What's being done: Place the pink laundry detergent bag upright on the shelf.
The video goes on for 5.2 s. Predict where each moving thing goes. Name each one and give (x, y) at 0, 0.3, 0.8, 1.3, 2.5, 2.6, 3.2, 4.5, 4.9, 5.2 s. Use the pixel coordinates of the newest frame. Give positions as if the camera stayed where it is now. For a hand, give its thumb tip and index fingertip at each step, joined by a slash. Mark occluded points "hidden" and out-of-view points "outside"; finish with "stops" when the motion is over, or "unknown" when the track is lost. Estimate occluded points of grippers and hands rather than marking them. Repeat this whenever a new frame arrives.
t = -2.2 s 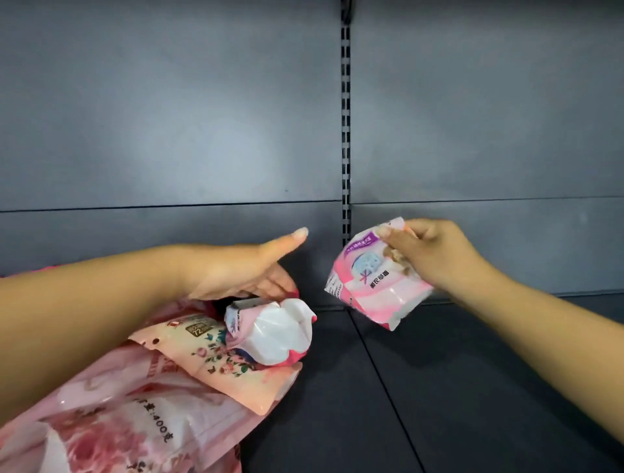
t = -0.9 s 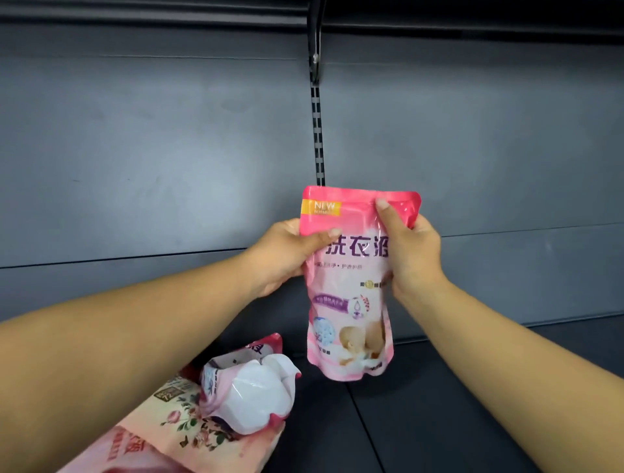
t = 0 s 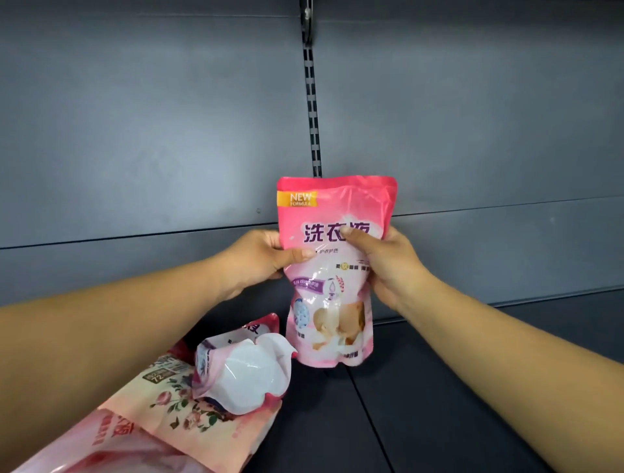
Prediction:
bright pink laundry detergent pouch: (333, 271) (327, 287) (323, 286) (328, 283) (270, 273) (270, 273) (270, 273) (262, 280) (279, 277) (257, 281)
bright pink laundry detergent pouch: (244, 369) (244, 369) (248, 368) (241, 354) (157, 303) (156, 305) (189, 241) (343, 288) (362, 284) (326, 289)
left hand: (316, 247)/(317, 249) (257, 314)/(230, 328) (260, 328)/(231, 350) (235, 308)/(204, 276) (164, 253)/(110, 189) (160, 253)/(105, 190) (159, 160)/(187, 201) (273, 299)/(247, 286) (288, 288)/(258, 284) (272, 292)/(265, 296)
right hand: (336, 227)/(343, 221) (329, 246)/(337, 243) (327, 248)/(325, 257) (336, 244)/(335, 255) (192, 235)/(197, 252) (183, 234)/(181, 254) (236, 179)/(224, 200) (359, 232)/(364, 257) (383, 232)/(385, 258) (340, 235)/(344, 260)

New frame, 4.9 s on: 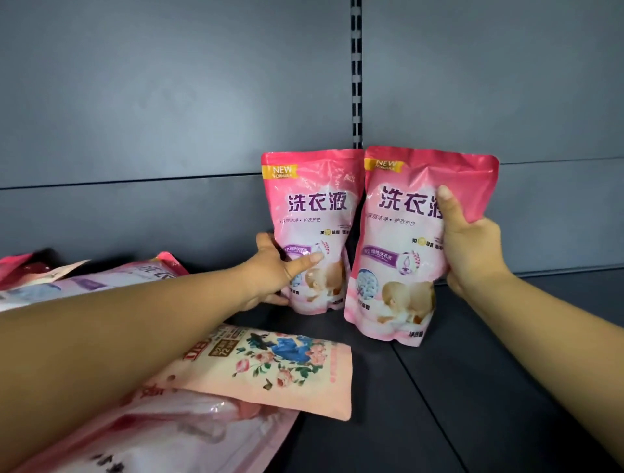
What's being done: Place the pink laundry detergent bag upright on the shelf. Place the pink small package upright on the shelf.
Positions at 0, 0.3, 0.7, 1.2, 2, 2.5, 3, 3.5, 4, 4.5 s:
bright pink laundry detergent pouch: (314, 232) (295, 234) hidden hidden hidden hidden hidden hidden hidden hidden
bright pink laundry detergent pouch: (409, 244) (370, 250) (312, 251) (313, 247) (308, 261) stops
small peach floral pouch: (265, 365) (265, 365) (265, 365) (265, 365) (279, 396) (246, 359) (318, 454) outside (370, 363) (121, 212)
left hand: (320, 245)/(286, 240) (307, 249)/(298, 253) (316, 275)/(312, 258) (317, 301)/(317, 270) unknown
right hand: (438, 184)/(438, 215) (389, 185)/(392, 215) (325, 196)/(320, 214) (324, 237)/(324, 242) (290, 342)/(321, 372) (254, 343)/(240, 329) (330, 262)/(333, 273) (375, 429)/(367, 462) (365, 289)/(375, 336) (189, 158)/(176, 125)

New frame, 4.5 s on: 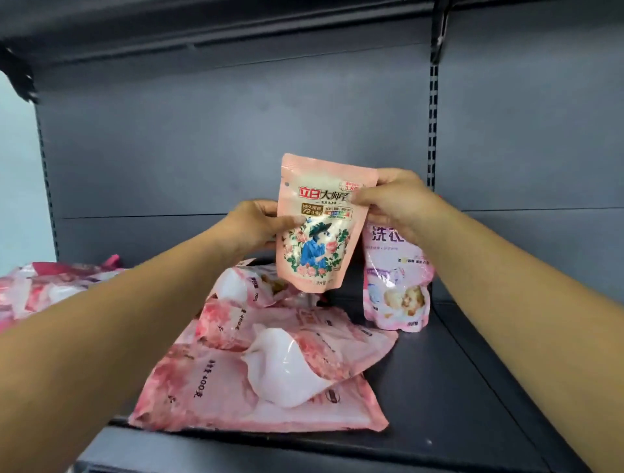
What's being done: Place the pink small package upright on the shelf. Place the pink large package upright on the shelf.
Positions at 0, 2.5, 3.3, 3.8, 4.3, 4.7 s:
small peach floral pouch: (320, 224) (336, 260) stops
large pale pink floral detergent pouch: (317, 356) (314, 351) (314, 370) (331, 397) (414, 285) (429, 244)
left hand: (305, 220)/(309, 217) (307, 313)/(299, 330) (305, 345)/(309, 338) (310, 376)/(336, 362) (381, 236)/(421, 277) (411, 227)/(396, 227)
right hand: (346, 203)/(342, 189) (351, 324)/(364, 323) (326, 315)/(331, 318) (367, 351)/(370, 344) (433, 237)/(435, 204) (444, 228)/(453, 229)

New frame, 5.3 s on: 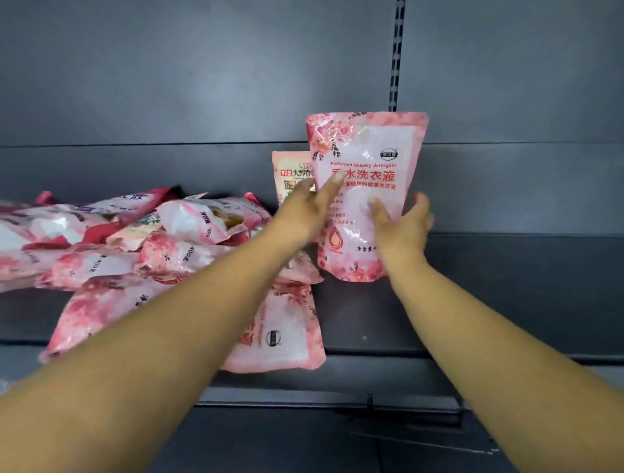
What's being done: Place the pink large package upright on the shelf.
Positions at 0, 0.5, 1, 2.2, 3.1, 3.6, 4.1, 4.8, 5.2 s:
large pale pink floral detergent pouch: (363, 197) (312, 196) stops
large pale pink floral detergent pouch: (180, 322) (179, 338) (155, 372) outside (356, 204) (364, 209) stops
large pale pink floral detergent pouch: (195, 257) (195, 257) (195, 257) (195, 257) (195, 257) (195, 257) (195, 257) (210, 274) (213, 269)
left hand: (343, 170)/(333, 176) (228, 348)/(220, 273) (178, 349)/(150, 339) outside (348, 182)/(344, 184) (360, 209)/(354, 204) (324, 292)/(299, 295) (174, 280)/(180, 259) (170, 303)/(186, 263)
right hand: (374, 193)/(407, 189) (244, 314)/(268, 272) (231, 349)/(260, 300) outside (398, 186)/(388, 225) (405, 193)/(393, 228) (381, 274)/(396, 273) (264, 245)/(270, 264) (249, 240)/(266, 245)

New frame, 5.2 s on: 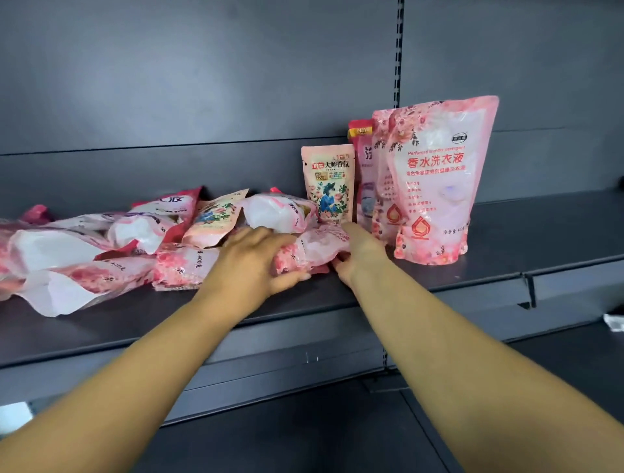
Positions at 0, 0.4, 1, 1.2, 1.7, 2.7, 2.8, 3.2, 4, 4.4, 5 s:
large pale pink floral detergent pouch: (312, 249) (320, 253) (327, 177) (329, 187) (325, 183) (330, 181) (332, 183) (338, 176) (356, 153) stops
bright pink laundry detergent pouch: (279, 213) (279, 213) (279, 213) (279, 213) (279, 213) (284, 217) (281, 221) (277, 247) (299, 197) (320, 202) (312, 176)
left hand: (312, 274)/(290, 246) (279, 205)/(293, 216) (307, 147)/(308, 156) (313, 159)/(313, 167) (318, 157)/(314, 163) (298, 219)/(279, 224) (295, 224)/(277, 237) (281, 257)/(258, 239) (278, 188)/(291, 191) (295, 181)/(305, 194) (314, 167)/(310, 172)
right hand: (333, 221)/(336, 226) (333, 225)/(331, 215) (351, 143)/(348, 149) (342, 199)/(353, 210) (338, 195)/(355, 211) (328, 199)/(361, 209) (327, 200)/(363, 210) (314, 198)/(343, 195) (333, 167)/(315, 184) (342, 176)/(342, 195) (337, 173)/(339, 178)

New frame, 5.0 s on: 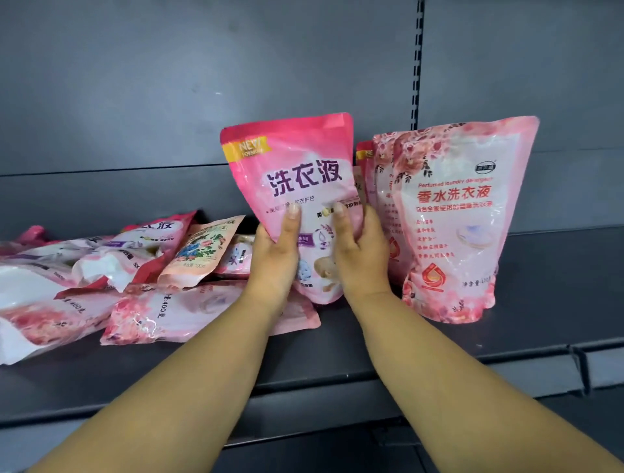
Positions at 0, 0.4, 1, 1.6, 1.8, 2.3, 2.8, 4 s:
large pale pink floral detergent pouch: (346, 186) (346, 186) (289, 190) (304, 165) (295, 157) stops
bright pink laundry detergent pouch: (304, 207) (345, 223) (348, 220) (355, 220) (346, 220) (339, 211) (348, 207) (338, 224)
large pale pink floral detergent pouch: (195, 312) (195, 312) (195, 312) (195, 312) (195, 312) (195, 312) (235, 305) (250, 383)
left hand: (302, 198)/(303, 200) (326, 204)/(296, 206) (293, 200)/(307, 208) (301, 166)/(336, 184) (329, 178)/(326, 193) (320, 183)/(322, 195) (263, 276)/(238, 255) (264, 324)/(240, 322)
right hand: (332, 204)/(337, 208) (356, 206)/(390, 198) (352, 191)/(393, 193) (377, 200)/(406, 194) (362, 193)/(391, 196) (345, 201)/(378, 188) (310, 273)/(340, 243) (303, 286)/(330, 273)

